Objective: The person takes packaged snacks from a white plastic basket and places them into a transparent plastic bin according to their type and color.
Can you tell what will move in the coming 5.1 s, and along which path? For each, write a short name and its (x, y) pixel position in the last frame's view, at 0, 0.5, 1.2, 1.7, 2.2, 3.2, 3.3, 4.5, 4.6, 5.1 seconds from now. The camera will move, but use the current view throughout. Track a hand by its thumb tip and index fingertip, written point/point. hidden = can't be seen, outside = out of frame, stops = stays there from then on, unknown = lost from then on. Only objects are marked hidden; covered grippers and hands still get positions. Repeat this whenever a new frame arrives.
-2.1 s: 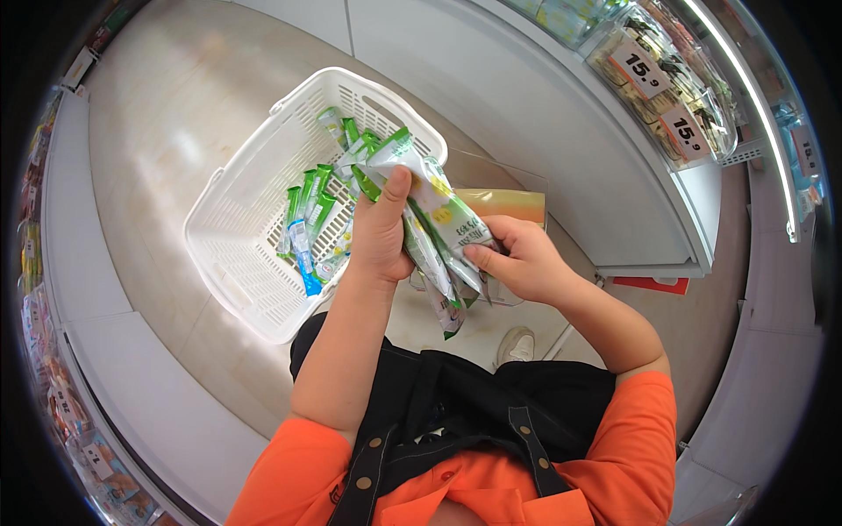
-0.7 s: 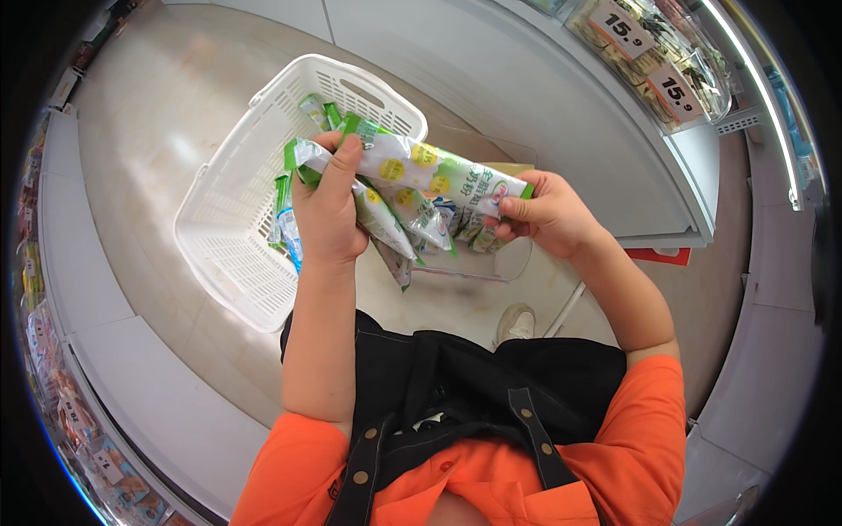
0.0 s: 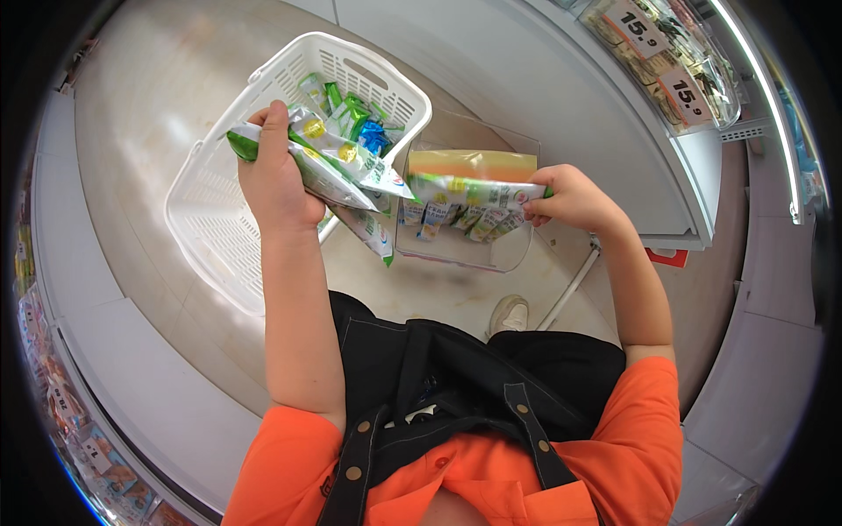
green and white snack packet: (476, 192) (478, 215) hidden hidden hidden hidden hidden hidden hidden hidden
pair of green and white snack packets: (331, 162) (325, 163) (364, 181) (417, 159) (427, 158) (512, 196) (511, 198) hidden hidden hidden
green and white snack packet: (364, 226) (366, 230) (395, 244) (392, 216) (384, 215) hidden hidden (386, 197) (393, 208) (422, 181)
left hand: (274, 108)/(279, 110) (269, 107)/(262, 101) (311, 116)/(311, 93) (357, 133)/(344, 92) (310, 137)/(309, 88) (432, 216)/(436, 185) (426, 211)/(427, 180) (386, 168)/(405, 111) (375, 184)/(403, 107) (399, 121)/(412, 114)
right hand: (531, 205)/(525, 201) (495, 226)/(492, 219) (475, 180)/(470, 180) (474, 196)/(469, 157) (498, 197)/(494, 125) (577, 194)/(562, 174) (576, 196)/(561, 178) (484, 215)/(459, 178) (462, 232)/(430, 198) (491, 185)/(478, 181)

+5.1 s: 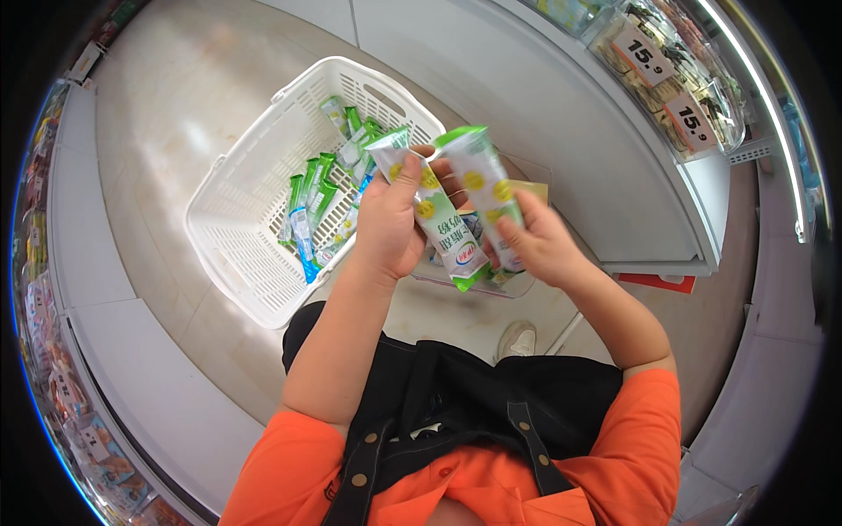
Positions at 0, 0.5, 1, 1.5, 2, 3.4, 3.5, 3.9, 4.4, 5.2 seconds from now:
green and white snack packet: (434, 210) (446, 198) (440, 199) (489, 218) (491, 266) hidden hidden hidden hidden hidden
green and white snack packet: (484, 192) (450, 193) (444, 193) (488, 213) (490, 261) hidden hidden hidden hidden hidden
blue and white snack packet: hidden hidden hidden hidden hidden (388, 177) (387, 182) (356, 154) (393, 227) (395, 173)
blue and white snack packet: hidden hidden hidden hidden hidden hidden hidden (335, 154) (366, 241) (322, 219)
blue and white snack packet: hidden hidden hidden hidden hidden hidden hidden (350, 170) (388, 246) (326, 190)
left hand: (414, 153)/(427, 145) (452, 179)/(463, 173) (376, 154)/(411, 152) (317, 138)/(330, 132) (337, 139)/(346, 135) (387, 215)/(375, 198) (384, 217)/(376, 201) (348, 179)/(336, 155) (363, 266)/(399, 237) (348, 239)/(366, 196)
right hand: (499, 215)/(488, 211) (471, 239)/(483, 221) (478, 235)/(470, 213) (530, 229)/(528, 206) (505, 271)/(508, 262) (449, 292)/(450, 279) (429, 294)/(429, 282) (440, 264)/(442, 248) (422, 221)/(403, 206) (422, 216)/(418, 213)

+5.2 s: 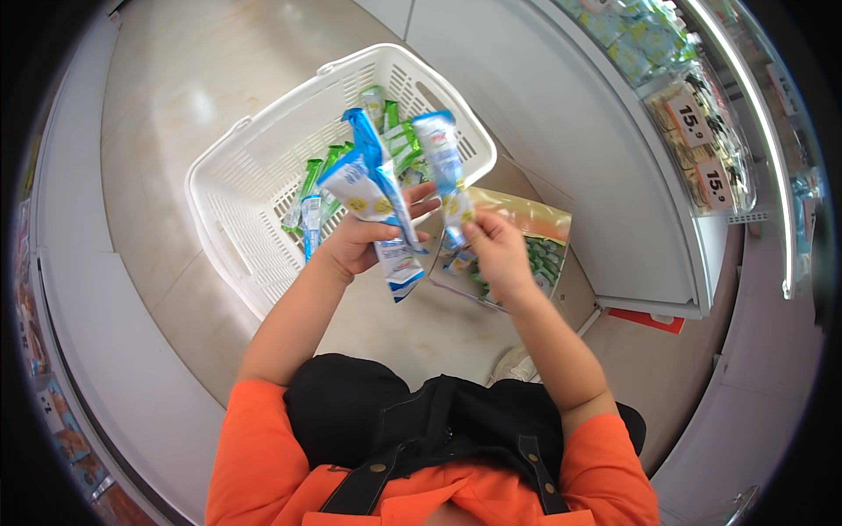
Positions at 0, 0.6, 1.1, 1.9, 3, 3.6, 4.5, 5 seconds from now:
blue and white snack packet: (446, 174) (454, 206) (470, 252) hidden hidden hidden hidden hidden
blue and white snack packet: (370, 204) (424, 253) (389, 212) (411, 224) (415, 194) (437, 234) (483, 258) (483, 256)
blue and white snack packet: (382, 174) (412, 237) (406, 164) (441, 172) (354, 154) (423, 172) (407, 168) (406, 168)
blue and white snack packet: hidden hidden hidden hidden (372, 214) (397, 215) (388, 224) (387, 225)
left hand: (398, 231)/(421, 190) (423, 274)/(446, 229) (405, 228)/(428, 197) (419, 253)/(435, 222) (393, 186)/(387, 168) (437, 237)/(427, 207) (429, 216)/(425, 199) (429, 214)/(422, 197)
right hand: (467, 224)/(460, 220) (472, 215)/(469, 196) (486, 254)/(490, 250) (439, 199)/(444, 161) (428, 243)/(432, 237) (459, 222)/(456, 200) (495, 255)/(507, 255) (496, 250)/(507, 253)

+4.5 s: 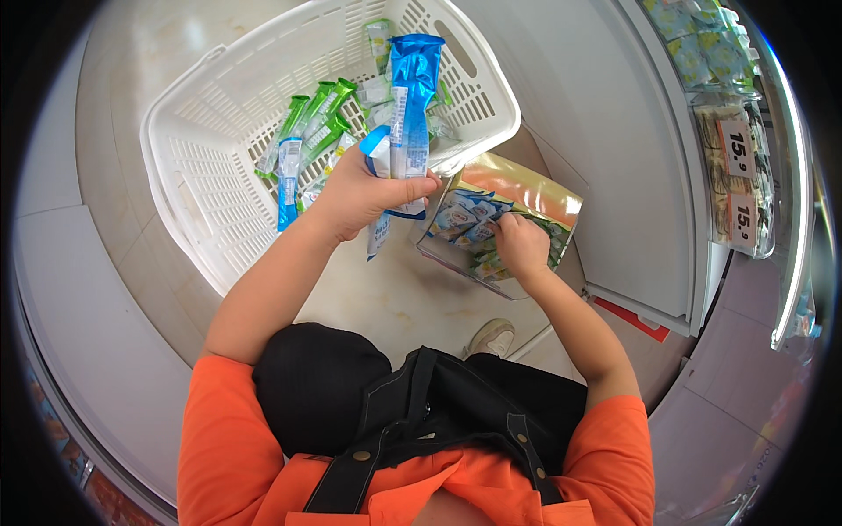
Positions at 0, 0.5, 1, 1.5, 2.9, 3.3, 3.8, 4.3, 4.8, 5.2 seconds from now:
blue and white snack packet: (412, 121) (411, 120) (451, 186) (475, 170) (432, 185) (441, 208) (458, 235) hidden hidden hidden
blue and white snack packet: (379, 188) (378, 189) (388, 217) (376, 188) (371, 183) (407, 203) (368, 185) (379, 186) (426, 171) (502, 255)
left hand: (432, 186)/(428, 162) (433, 184)/(426, 158) (422, 255)/(440, 213) (425, 177)/(424, 155) (416, 170)/(409, 159) (440, 226)/(438, 201) (381, 174)/(402, 143) (373, 140)/(406, 128) (352, 108)/(412, 113) (358, 117)/(404, 121)
right hand: (493, 228)/(507, 231) (496, 223)/(508, 228) (484, 152)/(504, 111) (534, 132)/(514, 142) (406, 238)/(420, 218) (448, 213)/(459, 190) (473, 238)/(481, 235) (430, 239)/(435, 200) (483, 211)/(478, 202) (540, 263)/(541, 251)

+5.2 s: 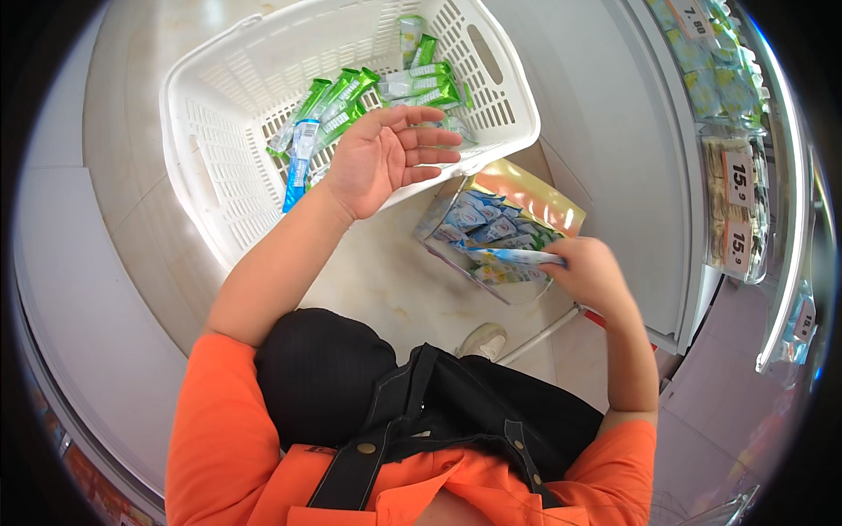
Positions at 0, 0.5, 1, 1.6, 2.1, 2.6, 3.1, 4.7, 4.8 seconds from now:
blue and white snack packet: (510, 256) (469, 235) hidden hidden hidden hidden hidden hidden hidden
blue and white snack packet: (300, 164) (300, 164) (288, 181) (315, 183) (335, 186) (376, 130) (558, 241) (447, 220) (449, 219)
blue and white snack packet: (416, 134) (416, 134) (416, 134) (416, 134) (417, 146) (581, 40) (735, 281) (516, 256) (515, 257)
left hand: (394, 102)/(436, 113) (396, 114)/(419, 121) (321, 135)/(305, 121) (375, 171)/(369, 155) (374, 177)/(377, 173) (383, 155)/(427, 135) (580, 297)/(584, 227) (496, 223)/(482, 194) (497, 222)/(482, 194)
right hand: (546, 268)/(548, 256) (478, 238)/(490, 235) (531, 258)/(548, 261) (604, 353)/(611, 344) (604, 371)/(610, 360) (608, 346)/(615, 326) (609, 252)/(590, 225) (500, 237)/(501, 234) (503, 236)/(503, 233)

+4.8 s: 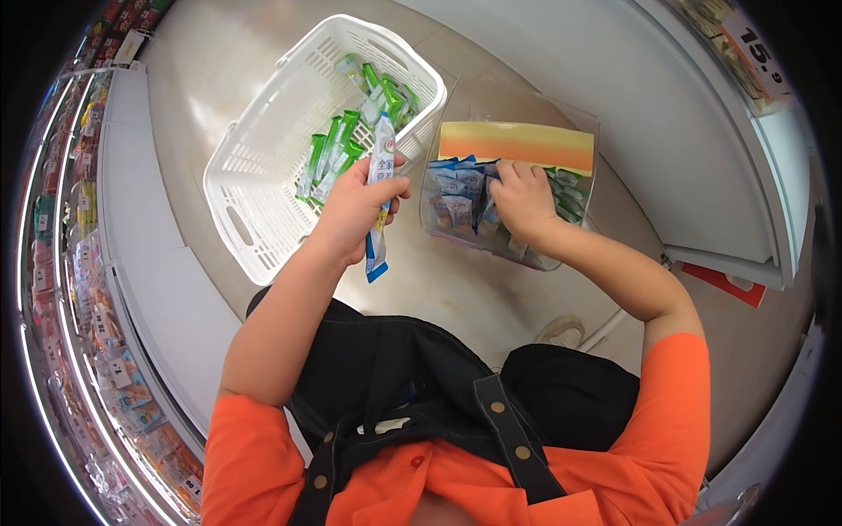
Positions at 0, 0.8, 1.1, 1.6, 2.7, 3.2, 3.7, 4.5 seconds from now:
blue and white snack packet: (380, 197) (411, 208) (420, 190) (444, 199) (480, 215) (481, 209) (487, 204) hidden
blue and white snack packet: (489, 210) (477, 204) (489, 189) (489, 189) hidden hidden hidden hidden
left hand: (408, 182)/(404, 164) (424, 180)/(437, 178) (410, 145)/(440, 150) (425, 148)/(453, 155) (459, 222)/(467, 217) (459, 224)/(461, 218) (465, 220)/(467, 215) (476, 199)/(496, 166)
right hand: (505, 197)/(505, 194) (481, 196)/(481, 188) (452, 238)/(441, 216) (460, 260)/(463, 252) (472, 240)/(495, 203) (464, 236)/(489, 189) (468, 233)/(491, 188) (471, 222)/(482, 198)

